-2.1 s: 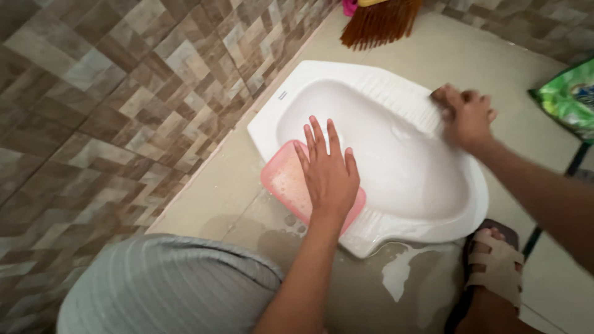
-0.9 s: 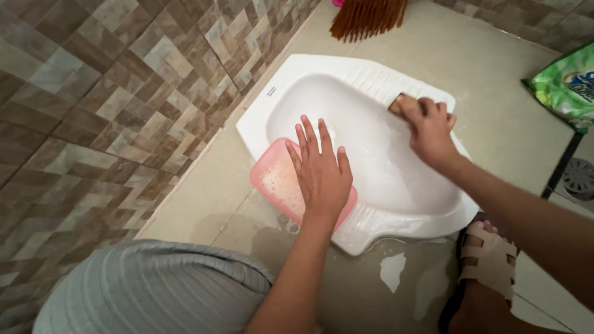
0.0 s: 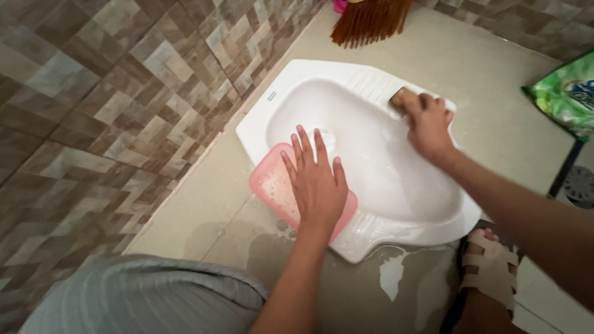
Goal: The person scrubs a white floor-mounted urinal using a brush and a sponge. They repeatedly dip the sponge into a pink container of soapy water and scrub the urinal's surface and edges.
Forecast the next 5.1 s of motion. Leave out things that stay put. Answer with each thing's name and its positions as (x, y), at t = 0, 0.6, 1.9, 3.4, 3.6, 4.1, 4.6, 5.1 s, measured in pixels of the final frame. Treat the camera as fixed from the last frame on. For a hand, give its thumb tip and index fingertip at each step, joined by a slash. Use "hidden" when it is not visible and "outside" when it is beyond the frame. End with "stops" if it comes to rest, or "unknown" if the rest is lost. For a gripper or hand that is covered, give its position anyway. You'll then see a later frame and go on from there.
wooden scrub brush: (406, 102) (420, 113) (400, 103) (409, 75) (401, 92) (385, 102) (386, 104) (388, 97)
right hand: (412, 115)/(405, 91) (426, 129)/(421, 104) (407, 115)/(397, 93) (411, 95)/(402, 71) (406, 109)/(398, 84) (397, 110)/(384, 87) (398, 119)/(384, 96) (397, 112)/(386, 90)

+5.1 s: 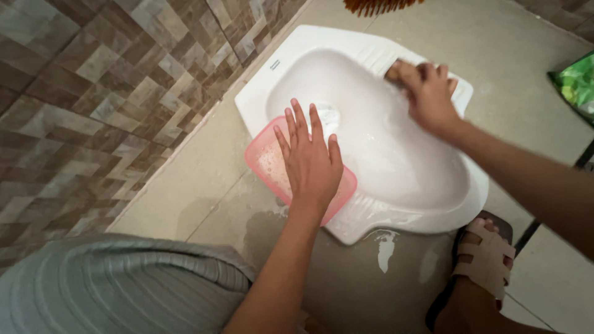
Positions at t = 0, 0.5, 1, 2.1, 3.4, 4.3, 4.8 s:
wooden scrub brush: (401, 75) (400, 71) (415, 64) (398, 65) (394, 55) (386, 50) (366, 58)
right hand: (409, 93)/(399, 68) (405, 91)/(397, 64) (417, 82)/(410, 56) (406, 81)/(396, 56) (401, 73)/(393, 46) (397, 66)/(384, 47) (379, 75)/(366, 55)

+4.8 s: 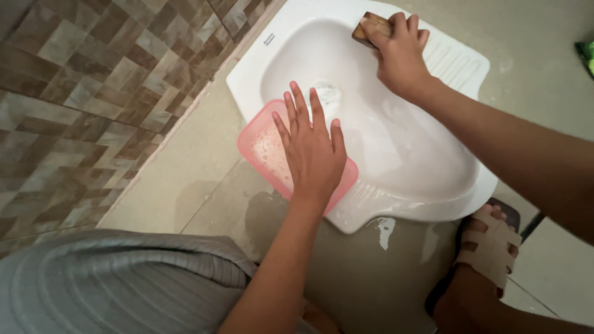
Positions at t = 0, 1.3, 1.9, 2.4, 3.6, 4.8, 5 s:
wooden scrub brush: (371, 31) hidden (398, 3) (294, 7) (279, 12) (409, 41) (506, 103)
left hand: (337, 124)/(312, 91) (327, 115)/(299, 85) (320, 109)/(289, 78) (313, 104)/(281, 74) (297, 116)/(264, 89) (302, 125)/(267, 97) (307, 123)/(272, 94)
right hand: (386, 50)/(372, 27) (323, 16)/(316, 14) (401, 30)/outside (302, 12)/(292, 6) (290, 25)/(276, 12) (412, 65)/(409, 27) (493, 119)/(500, 96)

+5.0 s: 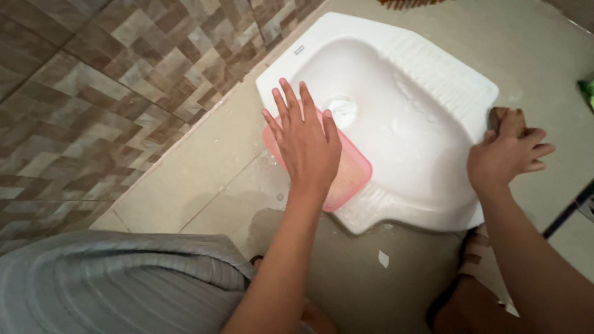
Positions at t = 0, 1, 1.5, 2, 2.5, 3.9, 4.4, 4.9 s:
wooden scrub brush: (506, 124) (487, 151) (503, 175) (478, 135) (280, 151) (429, 50) (457, 71) (434, 54)
left hand: (328, 114)/(300, 85) (341, 118)/(312, 88) (315, 122)/(288, 95) (283, 166)/(248, 170) (280, 187)/(281, 187) (315, 113)/(290, 93) (325, 118)/(306, 97) (359, 107)/(345, 82)
right hand: (493, 138)/(501, 118) (471, 169)/(478, 143) (490, 184)/(506, 159) (461, 145)/(474, 123) (287, 169)/(275, 143) (436, 53)/(434, 45) (463, 72)/(460, 65) (443, 57)/(441, 51)

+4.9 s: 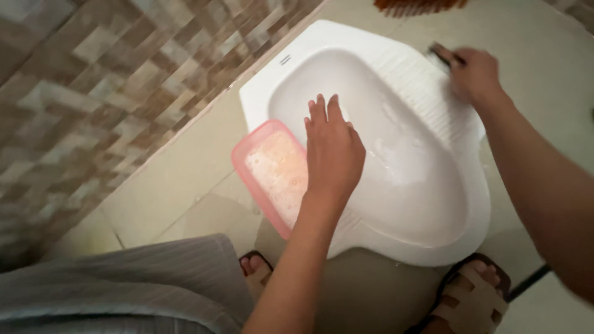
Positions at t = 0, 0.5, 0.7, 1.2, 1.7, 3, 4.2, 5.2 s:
wooden scrub brush: (445, 58) (410, 40) (447, 77) (424, 53) (385, 32) (402, 39) (413, 36) (378, 29)
left hand: (345, 129)/(331, 100) (356, 100)/(335, 58) (348, 96)/(327, 56) (364, 107)/(343, 70) (348, 102)/(327, 66) (356, 102)/(336, 63) (370, 93)/(350, 57) (310, 79)/(281, 50)
right hand: (454, 63)/(453, 55) (423, 48)/(416, 41) (455, 81)/(451, 71) (432, 60)/(427, 53) (392, 39)/(387, 34) (407, 43)/(401, 38) (422, 40)/(419, 33) (382, 26)/(381, 20)

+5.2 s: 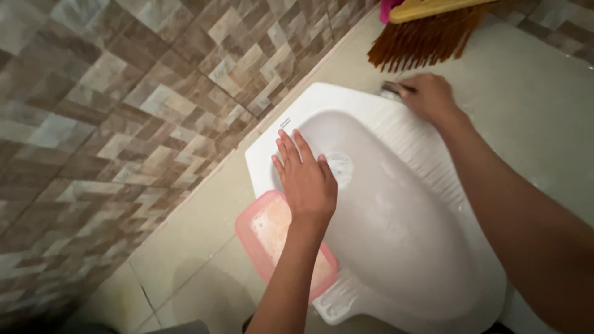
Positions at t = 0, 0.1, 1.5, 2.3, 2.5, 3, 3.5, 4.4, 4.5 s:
wooden scrub brush: (395, 90) (379, 76) (360, 73) (395, 88) (373, 79) (396, 85) (386, 80) (397, 81) (376, 68)
left hand: (323, 155)/(296, 130) (344, 156)/(316, 128) (327, 169)/(299, 144) (312, 169)/(285, 142) (313, 172)/(289, 140) (313, 155)/(288, 126) (329, 150)/(307, 119) (323, 163)/(293, 134) (333, 163)/(303, 135)
right hand: (399, 89)/(397, 81) (384, 81)/(382, 75) (365, 76)/(362, 67) (400, 90)/(395, 79) (380, 80)/(375, 73) (402, 89)/(399, 79) (391, 85)/(387, 75) (402, 81)/(400, 74) (381, 71)/(378, 66)

